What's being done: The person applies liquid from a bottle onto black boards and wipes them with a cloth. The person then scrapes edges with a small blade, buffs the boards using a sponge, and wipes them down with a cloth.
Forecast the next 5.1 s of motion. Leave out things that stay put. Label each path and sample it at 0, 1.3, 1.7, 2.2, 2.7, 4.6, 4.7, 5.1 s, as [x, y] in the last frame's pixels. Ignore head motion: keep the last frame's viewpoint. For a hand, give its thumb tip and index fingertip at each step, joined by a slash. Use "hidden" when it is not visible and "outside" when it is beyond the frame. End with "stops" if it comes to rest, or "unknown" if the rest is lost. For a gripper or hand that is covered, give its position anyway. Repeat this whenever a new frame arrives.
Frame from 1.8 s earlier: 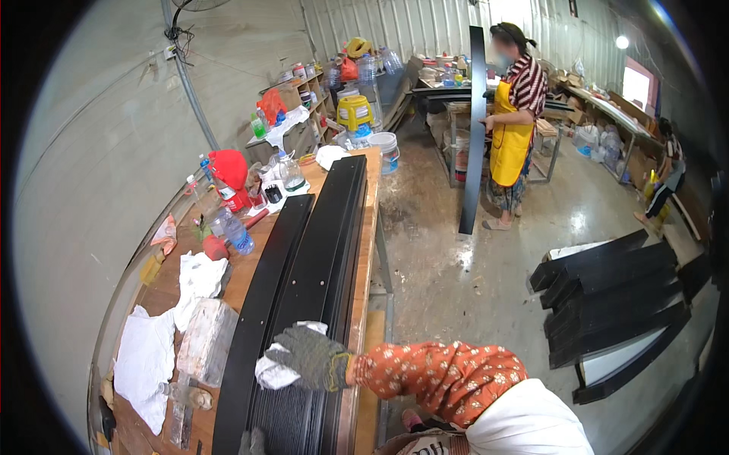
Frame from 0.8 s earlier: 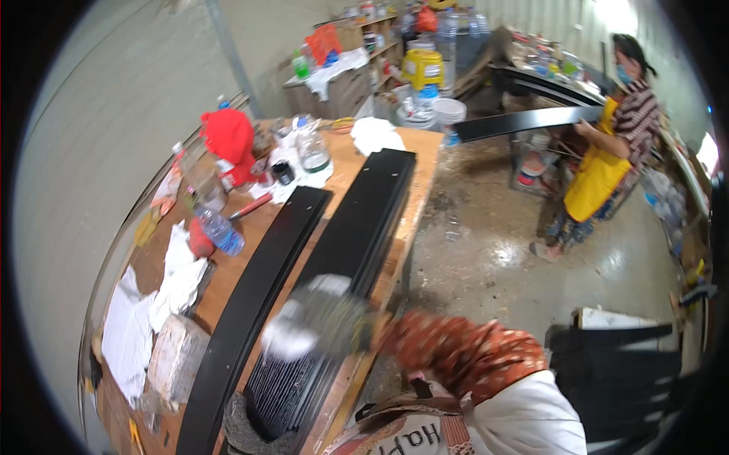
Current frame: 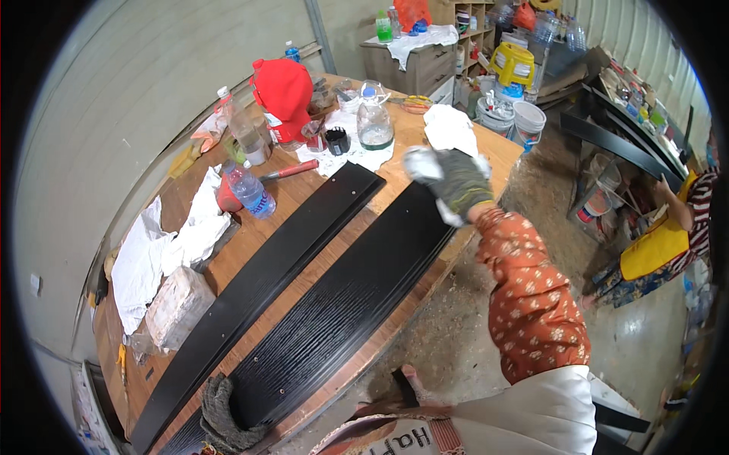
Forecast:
crumpled white wiping cloth: [431, 173] [412, 202] [337, 285] [260, 366] [503, 174] [449, 169] [440, 171] [473, 169]
left hand: [267, 424]/[225, 386] [262, 429]/[227, 390] [264, 428]/[227, 387] [265, 429]/[226, 387] [288, 391]/[248, 356] [401, 273]/[367, 219] stops
right hand: [418, 172]/[424, 163] [400, 229]/[407, 215] [342, 293]/[345, 266] [266, 376]/[249, 358] [499, 161]/[503, 163] [457, 164]/[461, 157] [451, 167]/[457, 158] [468, 165]/[468, 153]

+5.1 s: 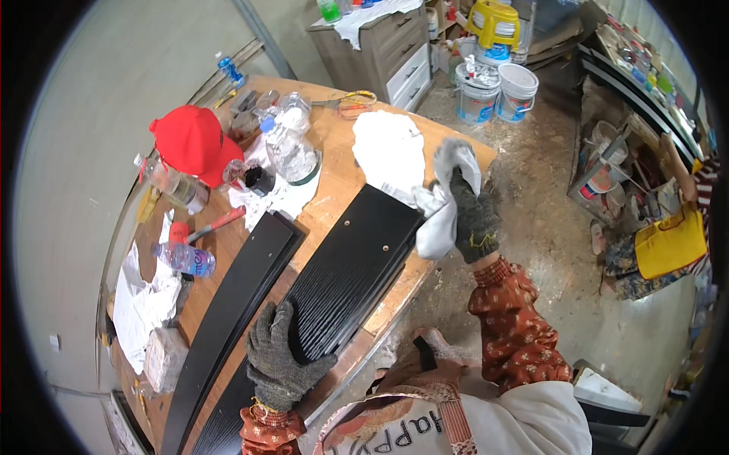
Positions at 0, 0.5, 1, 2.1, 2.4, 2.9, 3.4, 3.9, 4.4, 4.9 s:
crumpled white wiping cloth: [444, 199] [368, 182] [327, 255] [381, 251] [370, 252] [393, 234] [428, 324] [425, 338] [434, 330] [432, 332]
left hand: [334, 356]/[288, 305] [340, 355]/[286, 300] [335, 356]/[281, 300] [338, 353]/[288, 300] [334, 353]/[285, 302] [338, 353]/[288, 301] [348, 311]/[319, 267] [383, 264]/[342, 206] [377, 266]/[339, 206] [374, 264]/[338, 207]
right hand: [437, 196]/[439, 174] [370, 187]/[377, 179] [340, 225]/[338, 209] [394, 241]/[384, 219] [394, 252]/[384, 232] [398, 247]/[394, 226] [435, 338]/[428, 318] [435, 351]/[429, 328] [440, 344]/[442, 321] [440, 345]/[438, 322]

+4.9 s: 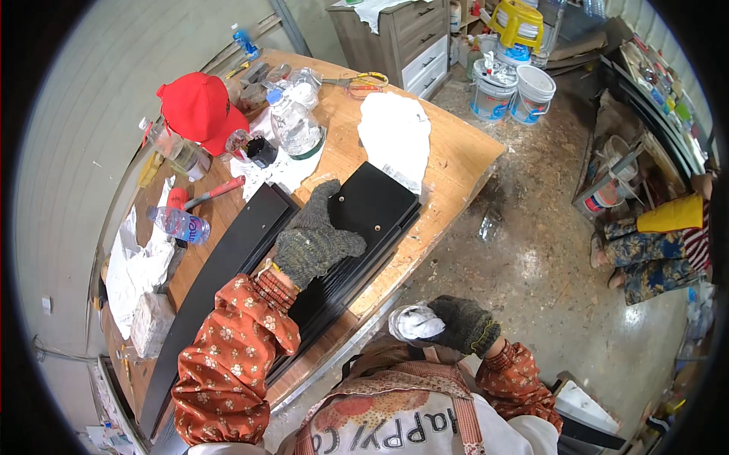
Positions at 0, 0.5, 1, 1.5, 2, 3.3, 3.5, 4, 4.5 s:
crumpled white wiping cloth: [416, 323] [439, 292] [360, 186] [245, 362] [203, 412] outside [164, 448] [174, 428] [167, 423]
left hand: [363, 246]/[332, 185] [316, 229]/[290, 193] [201, 381]/[185, 378] [198, 391]/[177, 389] outside outside [176, 453]/[168, 450] [173, 431]/[174, 427] [164, 422]/[158, 414]
right hand: [422, 337]/[424, 313] [442, 314]/[450, 272] [378, 195]/[361, 153] [259, 354]/[218, 344] [210, 409]/[184, 395] [214, 376]/[201, 359] [210, 344]/[199, 314] [240, 240]/[253, 214] [238, 242]/[248, 224]

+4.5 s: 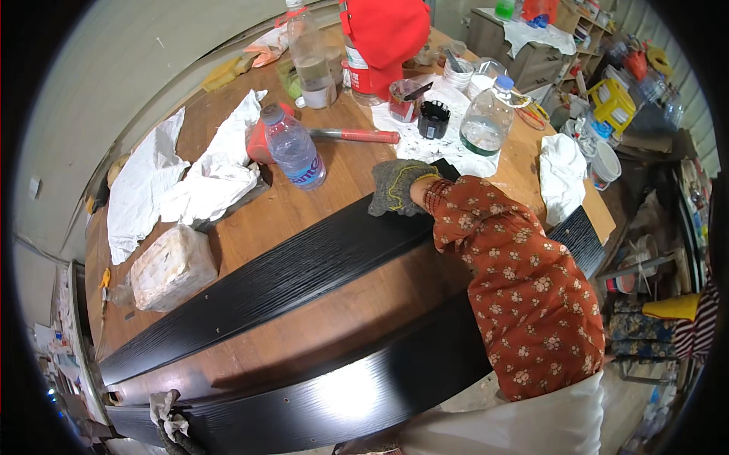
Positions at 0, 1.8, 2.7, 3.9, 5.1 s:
crumpled white wiping cloth: [167, 414] [165, 403] [137, 445] [101, 355] [115, 363]
small clear bottle with white cap: [132, 294] [132, 294] [132, 294] [108, 353] [127, 302]
left hand: [166, 415]/[152, 395] [183, 421]/[160, 409] outside/[140, 450] [104, 364]/[100, 348] [118, 378]/[118, 373]
right hand: [377, 211]/[390, 192] [255, 405]/[223, 378] [132, 322]/[129, 275] [115, 365]/[98, 342] [191, 344]/[166, 314]

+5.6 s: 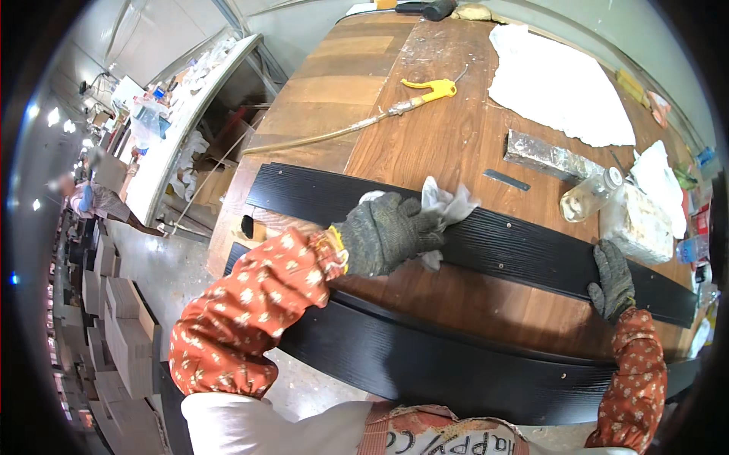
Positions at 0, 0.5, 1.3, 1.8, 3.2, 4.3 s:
crumpled white wiping cloth: [442, 210] [264, 163] [193, 312] [207, 329] [437, 262] [384, 323]
left hand: [414, 246]/[437, 238] [256, 176]/[252, 155] [183, 326]/[175, 318] [202, 344]/[194, 338] [428, 362]/[431, 342] [379, 356]/[369, 333]
right hand: [593, 290]/[599, 248] [526, 261]/[527, 219] [440, 233]/[437, 184] [430, 229]/[428, 180] [522, 363]/[534, 331] [555, 370]/[563, 336]

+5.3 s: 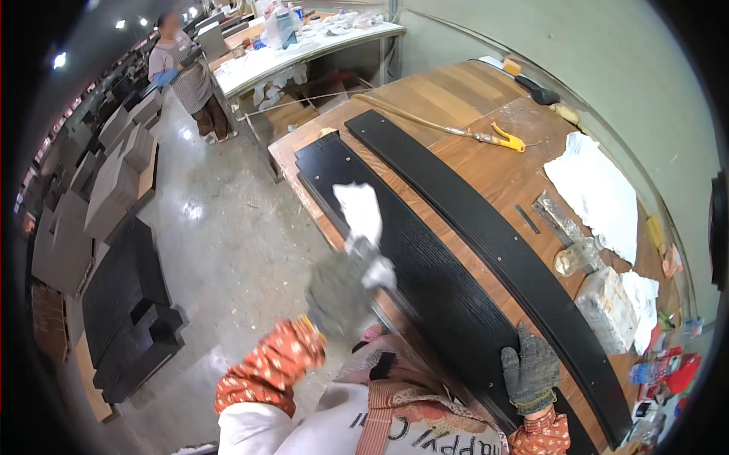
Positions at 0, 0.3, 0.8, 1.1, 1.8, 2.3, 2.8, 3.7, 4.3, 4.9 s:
crumpled white wiping cloth: [364, 231] [325, 176] [316, 249] [370, 307] [289, 294] [352, 300] [351, 278] [376, 259] [385, 278] [362, 249]
small clear bottle with white cap: [578, 255] [578, 255] [578, 255] [578, 255] [581, 249] [483, 238] [385, 268] [567, 337] [571, 362] [573, 363]
left hand: [362, 277]/[367, 241] [319, 223]/[321, 192] [279, 261]/[291, 239] [365, 294]/[365, 271] [260, 288]/[277, 273] [329, 288]/[340, 271] [327, 275]/[337, 245] [384, 280]/[394, 256] [383, 312]/[409, 287] [363, 281]/[387, 256]
right hand: [507, 355]/[528, 325] [510, 352]/[531, 321] [496, 294]/[509, 255] [405, 313]/[397, 274] [566, 245]/[595, 236] [500, 257]/[501, 210] [409, 269]/[401, 235] [538, 354]/[571, 322] [549, 362]/[590, 334] [550, 363]/[590, 335]

